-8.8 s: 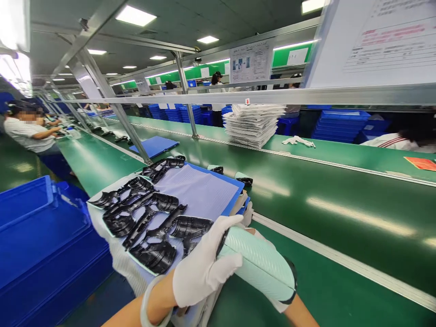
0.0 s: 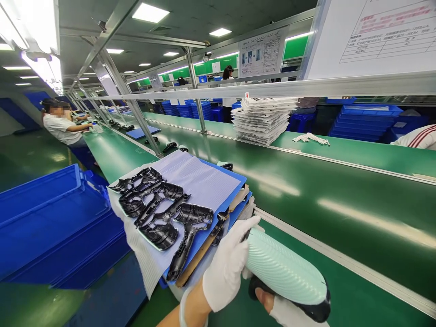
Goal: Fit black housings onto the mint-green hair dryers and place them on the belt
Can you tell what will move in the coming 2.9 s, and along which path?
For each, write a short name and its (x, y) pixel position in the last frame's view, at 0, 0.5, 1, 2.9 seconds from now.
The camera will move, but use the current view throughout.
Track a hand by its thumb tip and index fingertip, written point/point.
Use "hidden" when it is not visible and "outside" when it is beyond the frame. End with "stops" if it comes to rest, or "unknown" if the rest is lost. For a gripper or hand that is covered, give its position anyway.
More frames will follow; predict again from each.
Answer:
mint-green hair dryer shell: (286, 270) (275, 269) (271, 274) hidden
left hand: (246, 237)/(256, 219) (276, 296)/(252, 222) (276, 304)/(250, 221) (158, 241)/(173, 236)

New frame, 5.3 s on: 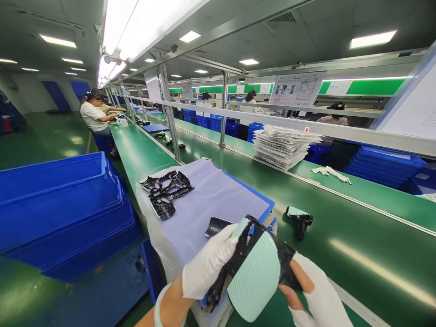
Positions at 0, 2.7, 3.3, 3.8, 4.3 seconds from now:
mint-green hair dryer shell: (255, 272) (340, 320) (331, 321) (336, 323) (324, 318)

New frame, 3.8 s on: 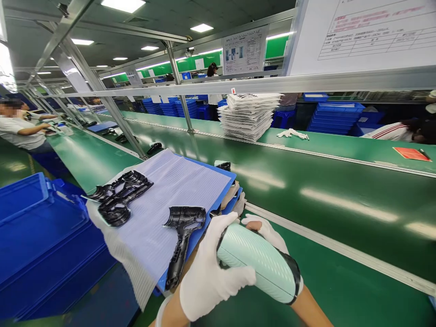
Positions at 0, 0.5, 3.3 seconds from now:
mint-green hair dryer shell: (258, 263) (245, 264) hidden
black housing half: (292, 271) (275, 264) hidden
mint-green and black hair dryer shell: (114, 213) (114, 213) (165, 181)
left hand: (251, 267)/(234, 217) (263, 302)/(232, 216) (145, 169)/(145, 167)
right hand: (254, 233)/(246, 234) (259, 215)/(256, 204) (202, 187)/(210, 181)

